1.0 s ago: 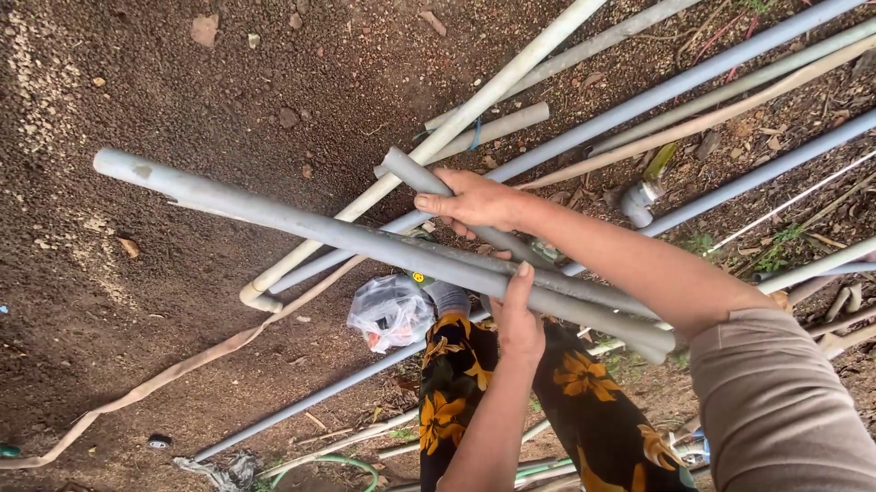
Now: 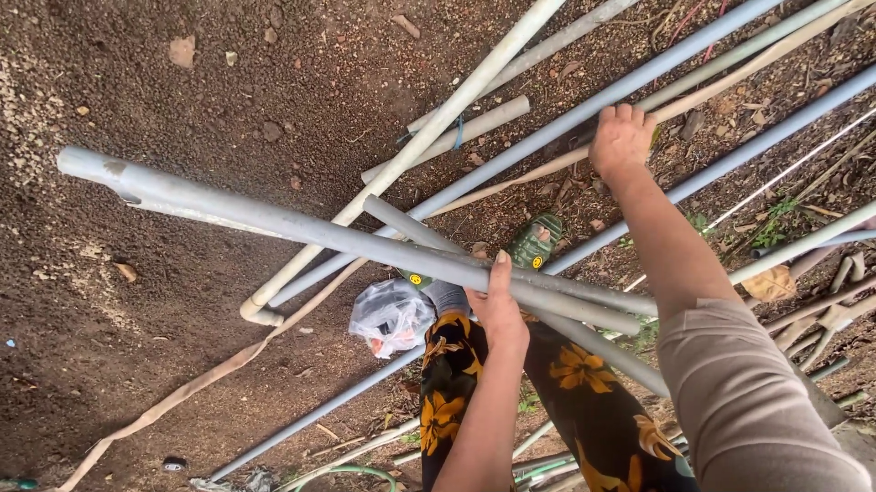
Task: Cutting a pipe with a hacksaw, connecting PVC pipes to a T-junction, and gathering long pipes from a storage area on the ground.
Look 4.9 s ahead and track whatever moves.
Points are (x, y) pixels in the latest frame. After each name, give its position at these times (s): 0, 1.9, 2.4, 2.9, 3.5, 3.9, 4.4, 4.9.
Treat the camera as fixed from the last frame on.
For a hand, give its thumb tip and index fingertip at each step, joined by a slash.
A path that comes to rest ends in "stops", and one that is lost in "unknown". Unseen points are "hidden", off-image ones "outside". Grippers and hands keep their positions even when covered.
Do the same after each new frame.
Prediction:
bundle of grey PVC pipes: (363, 243) outside outside outside outside outside outside outside
grey-green PVC pipe: (725, 60) hidden hidden outside outside outside outside outside
left hand: (505, 257)/(473, 271) outside outside outside outside outside outside outside

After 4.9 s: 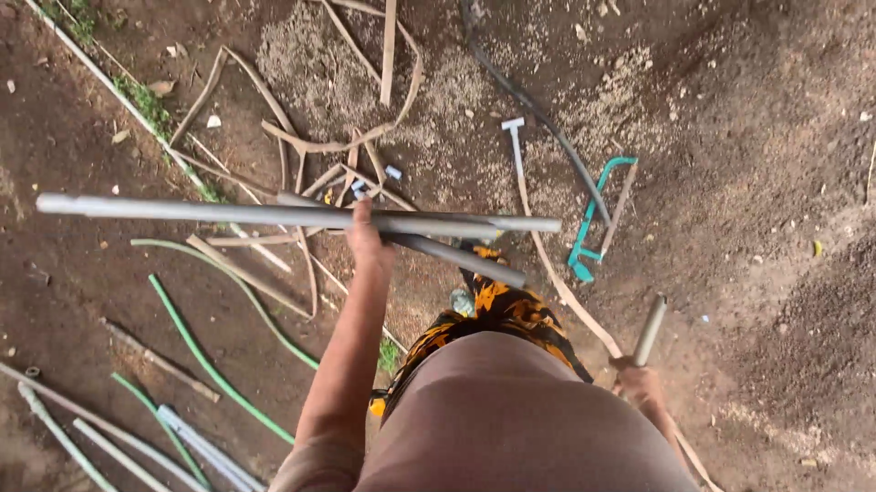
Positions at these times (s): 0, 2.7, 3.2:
bundle of grey PVC pipes: (301, 216) outside outside
grey-green PVC pipe: (638, 358) hidden (625, 151)
left hand: (368, 195)/(370, 206) outside outside

